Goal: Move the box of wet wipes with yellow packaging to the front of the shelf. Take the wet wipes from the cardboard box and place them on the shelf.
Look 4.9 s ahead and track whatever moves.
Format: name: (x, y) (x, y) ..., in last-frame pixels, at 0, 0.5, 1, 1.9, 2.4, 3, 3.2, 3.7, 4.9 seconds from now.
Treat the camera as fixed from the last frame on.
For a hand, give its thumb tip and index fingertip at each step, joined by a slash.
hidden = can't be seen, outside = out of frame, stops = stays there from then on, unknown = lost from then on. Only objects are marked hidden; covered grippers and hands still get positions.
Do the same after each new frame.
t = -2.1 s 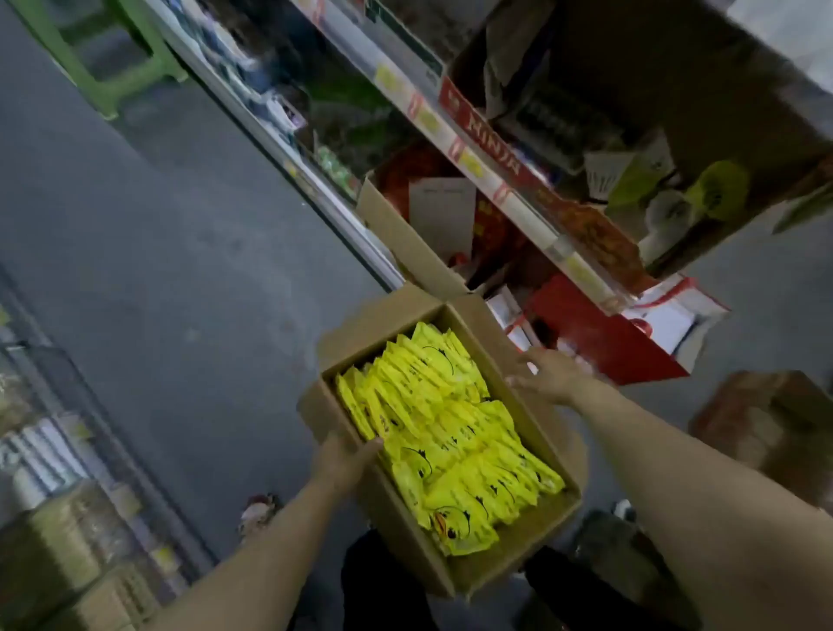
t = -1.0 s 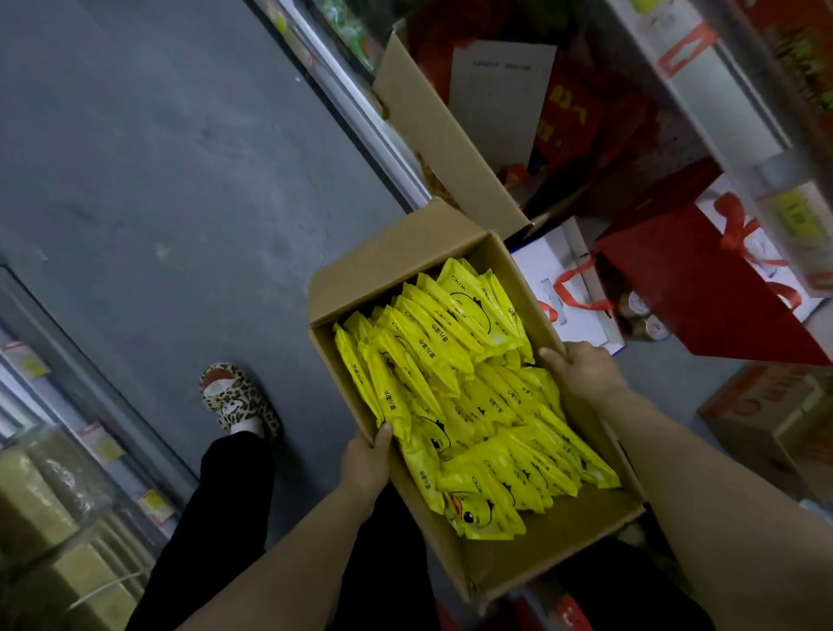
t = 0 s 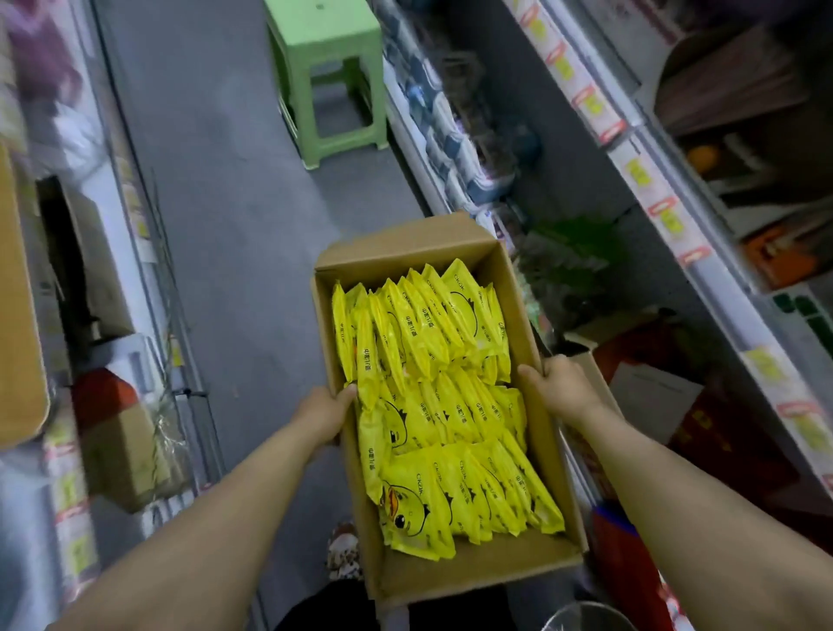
cardboard box of yellow wet wipes: (442, 414) (384, 226) (327, 96) outside outside outside stops
left hand: (356, 384)/(348, 405) (284, 206)/(281, 233) (230, 65)/(230, 95) outside outside outside outside outside outside
right hand: (519, 367)/(535, 391) (435, 145)/(459, 149) (369, 22)/(383, 9) outside outside outside outside outside outside

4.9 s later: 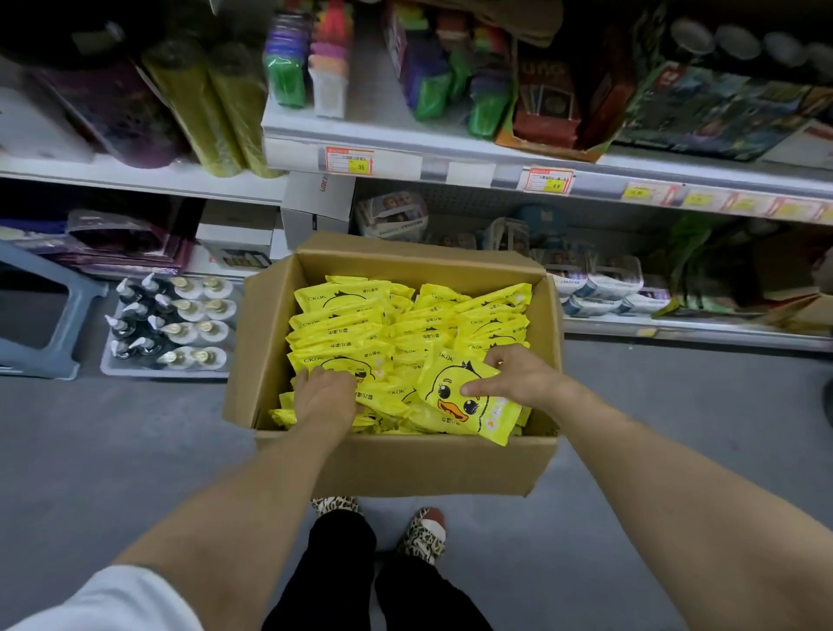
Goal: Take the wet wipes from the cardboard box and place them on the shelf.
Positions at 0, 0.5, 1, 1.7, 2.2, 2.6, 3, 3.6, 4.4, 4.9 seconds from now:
yellow duck wet wipes pack: (338, 372) (383, 343) (445, 212) outside outside outside outside outside outside outside
yellow duck wet wipes pack: (469, 396) (536, 313) (607, 215) (696, 77) outside outside outside outside outside outside
left hand: (362, 404)/(350, 384) (387, 312)/(358, 319) (457, 229)/(418, 216) (461, 2)/outside outside outside outside outside outside outside
right hand: (458, 387)/(481, 361) (529, 313)/(555, 311) (603, 240)/(629, 213) (709, 97)/(726, 47) outside outside outside outside outside outside

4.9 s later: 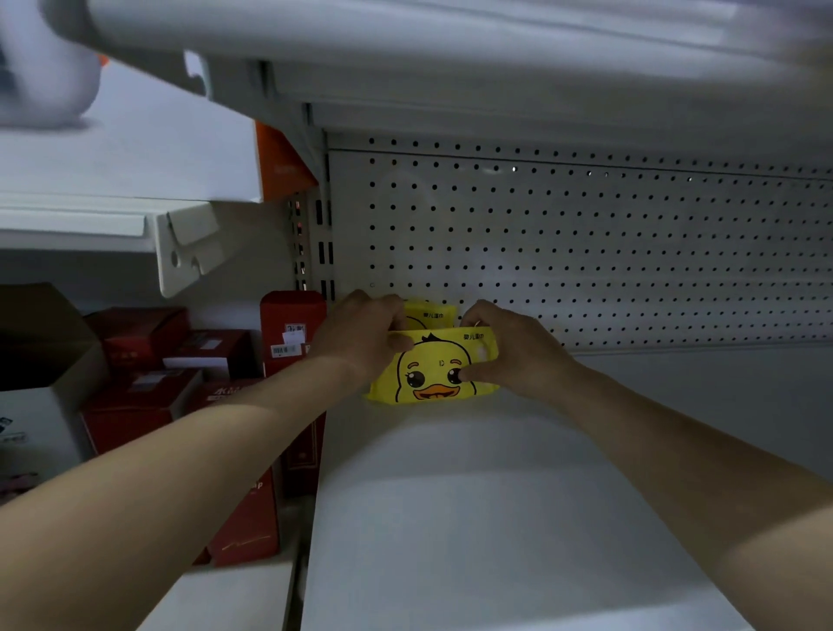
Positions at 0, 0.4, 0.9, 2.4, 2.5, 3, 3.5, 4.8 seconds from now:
yellow duck wet wipes pack: (433, 367) (411, 348) (415, 339) hidden hidden hidden hidden hidden
left hand: (411, 340)/(398, 333) (387, 366)/(372, 301) (403, 368)/(384, 292) unknown
right hand: (455, 378)/(462, 331) (427, 366)/(443, 299) (451, 363)/(475, 290) outside outside outside unknown

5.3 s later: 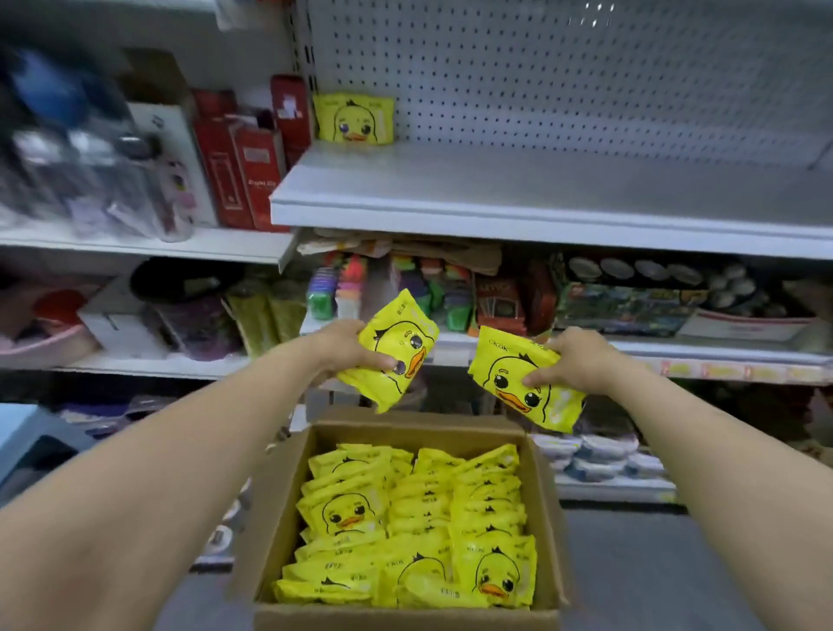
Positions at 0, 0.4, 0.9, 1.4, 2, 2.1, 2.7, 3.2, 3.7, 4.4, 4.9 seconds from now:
yellow duck wet wipes pack: (392, 350) (354, 217) (358, 165) (356, 143) (350, 123) (351, 123) (344, 95) hidden hidden hidden hidden
yellow duck wet wipes pack: (527, 379) (503, 235) (465, 176) (433, 174) (402, 162) (393, 160) (363, 145) (361, 129) (352, 124) stops
left hand: (399, 373)/(386, 354) (344, 238)/(343, 221) (359, 167)/(346, 151) (351, 142)/(343, 116) (341, 129)/(334, 93) (342, 127)/(334, 92) (339, 130)/(333, 92) (344, 136)/(336, 88) (366, 232)/(355, 178) (348, 508)/(340, 462) (328, 496)/(317, 471)
right hand: (516, 384)/(546, 378) (493, 237)/(520, 236) (455, 163)/(474, 157) (425, 151)/(430, 140) (391, 141)/(398, 130) (383, 139)/(388, 126) (350, 120)/(362, 102) (376, 127)/(384, 95) (413, 218)/(422, 177) (407, 478)/(414, 446) (353, 483)/(356, 463)

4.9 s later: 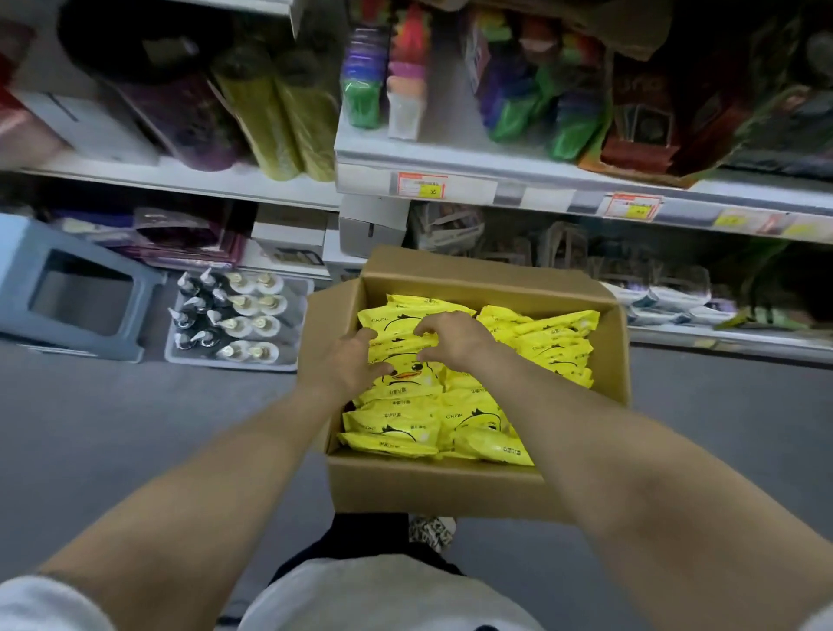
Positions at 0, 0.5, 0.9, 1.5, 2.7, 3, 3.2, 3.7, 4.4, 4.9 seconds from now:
yellow duck wet wipes pack: hidden hidden (402, 352) (404, 364) outside outside outside outside outside outside
yellow duck wet wipes pack: hidden hidden (472, 388) (517, 404) (744, 16) outside outside outside outside outside
left hand: (389, 367)/(371, 335) (384, 358)/(366, 334) (402, 347)/(385, 322) (402, 369)/(393, 350) outside outside outside outside outside outside
right hand: (416, 356)/(417, 330) (403, 379)/(412, 352) (466, 380)/(478, 356) (516, 406)/(544, 380) (716, 78)/(751, 22) outside outside outside outside outside

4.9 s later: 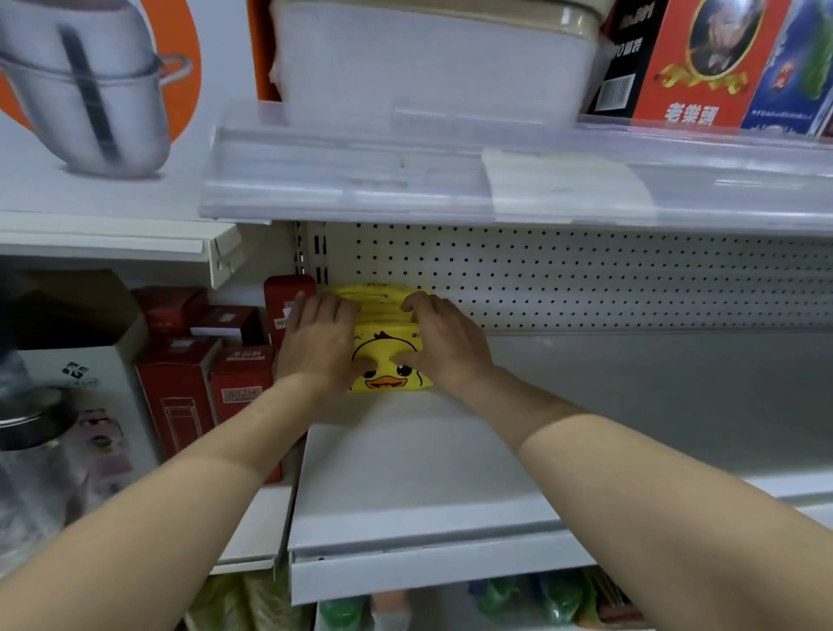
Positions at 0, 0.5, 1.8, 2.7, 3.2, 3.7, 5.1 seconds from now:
yellow duck wet wipes pack: (384, 360) (408, 362) hidden hidden hidden hidden hidden
left hand: (377, 361)/(355, 303) (438, 417)/(411, 331) outside outside outside outside outside
right hand: (395, 360)/(406, 309) (492, 410)/(480, 334) outside outside outside outside outside

